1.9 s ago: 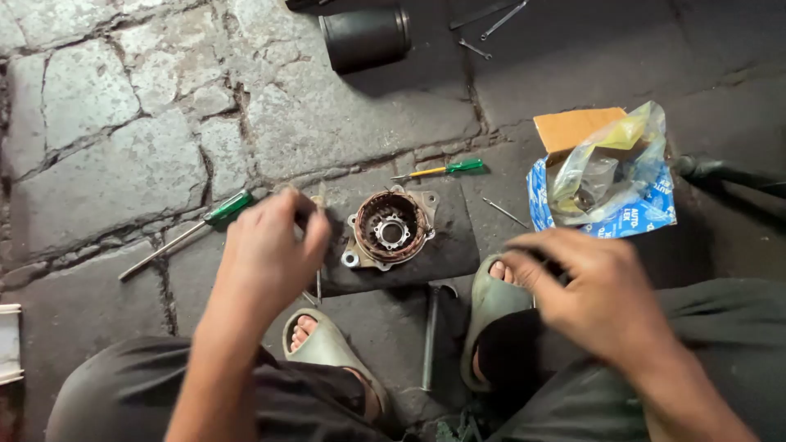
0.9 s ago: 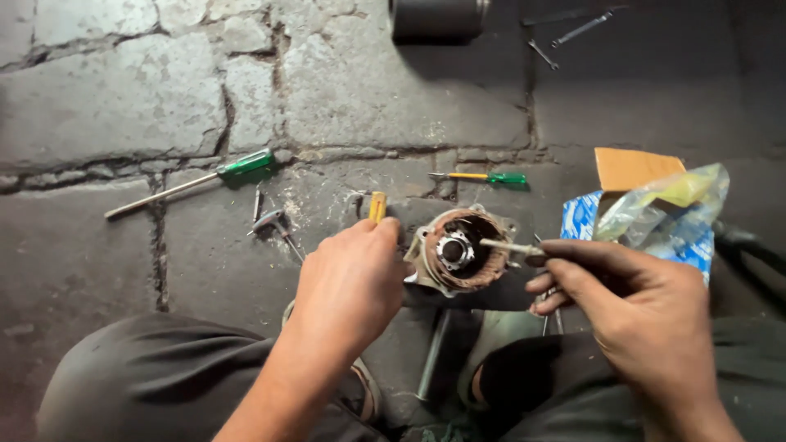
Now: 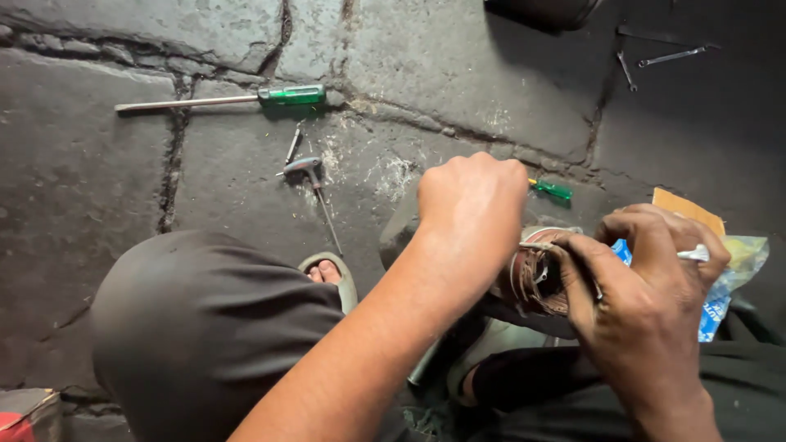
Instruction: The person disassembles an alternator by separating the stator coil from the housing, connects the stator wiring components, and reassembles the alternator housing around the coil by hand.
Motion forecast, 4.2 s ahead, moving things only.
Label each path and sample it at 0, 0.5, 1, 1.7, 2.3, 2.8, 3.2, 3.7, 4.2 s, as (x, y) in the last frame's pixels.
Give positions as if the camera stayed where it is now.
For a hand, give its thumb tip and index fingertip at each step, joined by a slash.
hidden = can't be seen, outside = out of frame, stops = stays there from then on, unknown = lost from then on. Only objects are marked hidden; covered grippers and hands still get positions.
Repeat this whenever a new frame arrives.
alternator housing with copper stator coil: (540, 273) (540, 273) (540, 273) (554, 248) (563, 260) (555, 260) (554, 257) (544, 254) (599, 254)
metal stud bolt: (536, 247) hidden hidden hidden hidden hidden hidden hidden (523, 187)
left hand: (493, 207)/(497, 205) (496, 215)/(495, 210) (521, 225)/(512, 206) (507, 211)/(516, 187) (503, 239)/(518, 231) (486, 235)/(510, 229) (492, 239)/(504, 229) (476, 246)/(486, 208) (515, 215)/(509, 197)
right hand: (561, 266)/(564, 240) (531, 255)/(531, 235) (646, 262)/(662, 223) (485, 305)/(589, 234) (495, 301)/(579, 208) (494, 304)/(575, 210) (493, 301)/(574, 211) (497, 294)/(569, 216) (597, 274)/(652, 212)

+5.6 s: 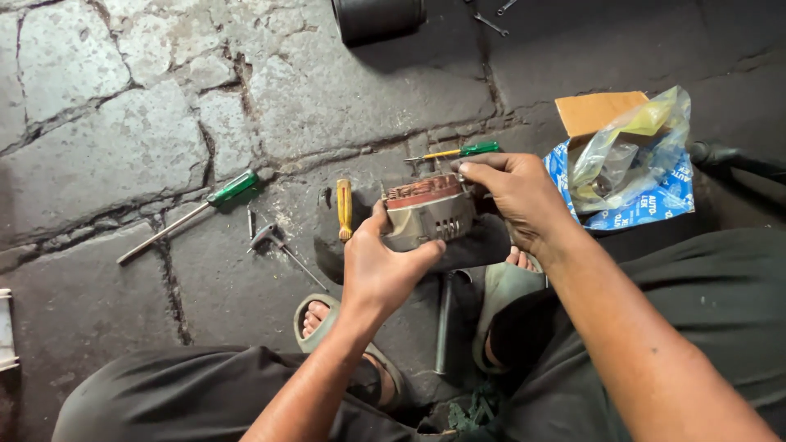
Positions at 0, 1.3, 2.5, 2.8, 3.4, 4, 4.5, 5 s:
alternator housing with copper stator coil: (427, 209) (425, 217) hidden hidden hidden hidden (448, 190) (443, 190)
small open-end wrench: hidden hidden hidden hidden hidden (472, 4) (662, 26) (510, 161)
left hand: (437, 243)/(409, 209) (447, 243)/(410, 213) (420, 187)/(394, 172) (419, 185)/(394, 170) (411, 182)/(389, 172) (416, 191)/(391, 175) (470, 196)/(437, 186) (467, 200)/(413, 191)
right hand: (465, 166)/(455, 169) (503, 149)/(490, 169) (535, 2)/outside outside outside (479, 0)/outside (657, 36)/(642, 31) (523, 159)/(510, 159)

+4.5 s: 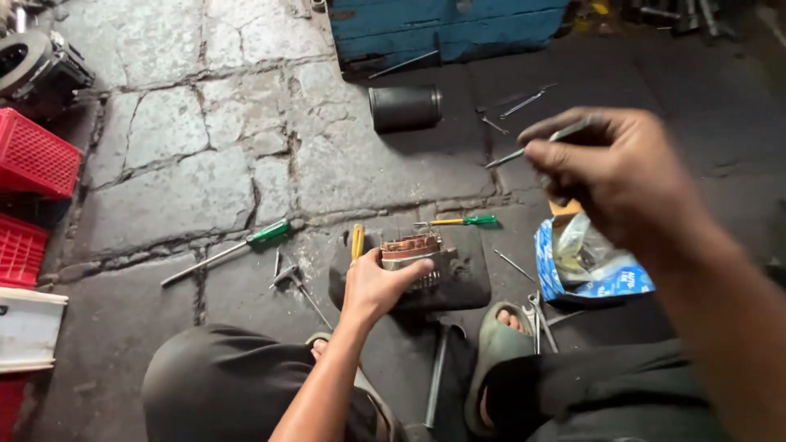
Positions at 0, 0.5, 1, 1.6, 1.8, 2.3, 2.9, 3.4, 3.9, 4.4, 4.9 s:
small open-end wrench: (540, 142) (469, 241) (462, 239) (464, 242) (465, 246) (467, 241) (476, 244) (445, 262) (477, 246) stops
left hand: (426, 266)/(403, 256) (421, 269)/(381, 259) (412, 268)/(381, 261) (417, 272)/(378, 260) (417, 273)/(377, 259) (421, 277)/(382, 259) (428, 281)/(377, 257) (429, 281)/(364, 252) (427, 282)/(367, 253) (429, 282)/(365, 248) (433, 285)/(362, 247)
right hand: (537, 149)/(529, 145) (480, 240)/(469, 239) (468, 238)/(458, 237) (473, 237)/(460, 241) (477, 241)/(464, 242) (473, 237)/(464, 240) (482, 241)/(473, 243) (442, 257)/(439, 254) (488, 242)/(473, 247) (487, 245)/(474, 248) (481, 252)/(470, 254)

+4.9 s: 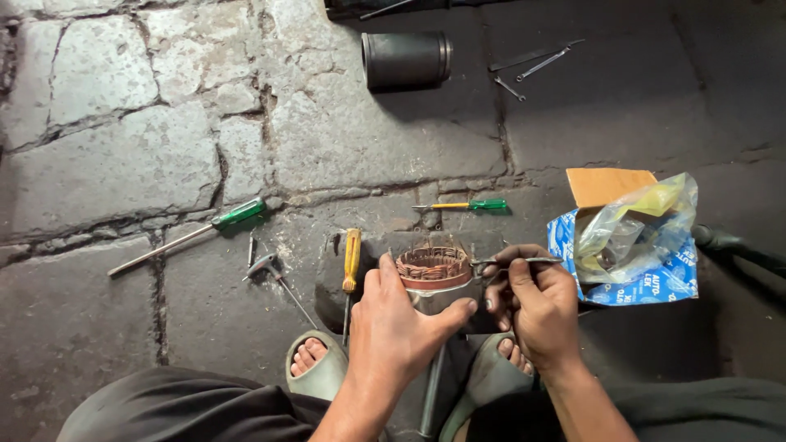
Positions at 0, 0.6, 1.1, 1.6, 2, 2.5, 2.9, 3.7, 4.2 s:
alternator housing with copper stator coil: (436, 276) (435, 271) (447, 267) (451, 275) (458, 267) stops
small open-end wrench: (516, 260) (513, 261) (504, 250) (500, 251) (493, 264) (512, 248) (506, 242) stops
left hand: (468, 307)/(377, 250) (467, 301)/(407, 236) (458, 285)/(444, 246) (472, 299)/(438, 277) (477, 282)/(440, 271) (482, 283)/(444, 271) stops
right hand: (519, 261)/(504, 261) (518, 260)/(504, 260) (513, 248)/(494, 250) (502, 247)/(489, 252) (486, 264)/(483, 260) (515, 246)/(503, 247) (508, 236)/(495, 242) (521, 237)/(504, 243) (511, 240)/(498, 247)

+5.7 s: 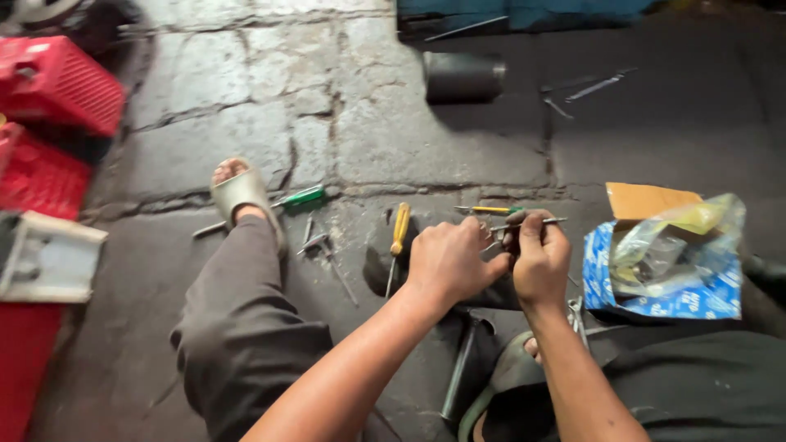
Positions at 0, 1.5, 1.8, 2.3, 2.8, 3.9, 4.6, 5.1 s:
alternator housing with copper stator coil: (484, 243) (468, 233) (466, 233) (471, 238) (471, 238) (483, 275) (495, 249) (426, 243)
small open-end wrench: (526, 223) (515, 216) (490, 233) (518, 222) (513, 222) (533, 244) (579, 289) (546, 293)
left hand: (506, 258)/(477, 242) (490, 251)/(459, 241) (482, 247)/(457, 242) (491, 251)/(460, 245) (489, 255)/(459, 247) (482, 317)/(478, 296) (478, 305)/(448, 221) (383, 233)/(419, 216)
right hand: (533, 213)/(514, 222) (519, 208)/(502, 221) (484, 223)/(481, 230) (522, 215)/(508, 224) (506, 215)/(495, 226) (512, 229)/(489, 230) (566, 264)/(553, 254) (525, 275)/(511, 264)

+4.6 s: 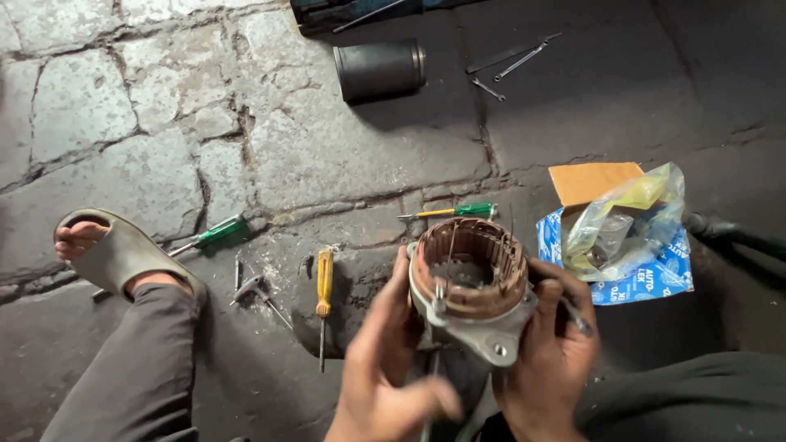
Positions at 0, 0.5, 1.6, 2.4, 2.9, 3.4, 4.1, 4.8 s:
alternator housing with copper stator coil: (469, 285) (386, 282) (399, 272) (416, 273) (389, 252) (398, 237) (392, 241) (405, 253)
small open-end wrench: (572, 313) (538, 332) (502, 280) (505, 268) (455, 257) (473, 238) (474, 248) (478, 257)
left hand: (463, 386)/(407, 260) (331, 286)/(373, 247) (302, 263)/(389, 225) (410, 275)/(372, 221) (396, 251)/(357, 218) (453, 272)/(338, 206) (376, 240)/(365, 215) (393, 251)/(378, 225)
right hand: (554, 287)/(535, 271) (510, 314)/(491, 297) (478, 282)/(477, 261) (489, 273)/(490, 259) (466, 281)/(460, 262) (489, 249)/(481, 264) (484, 274)/(484, 245) (484, 285)/(482, 265)

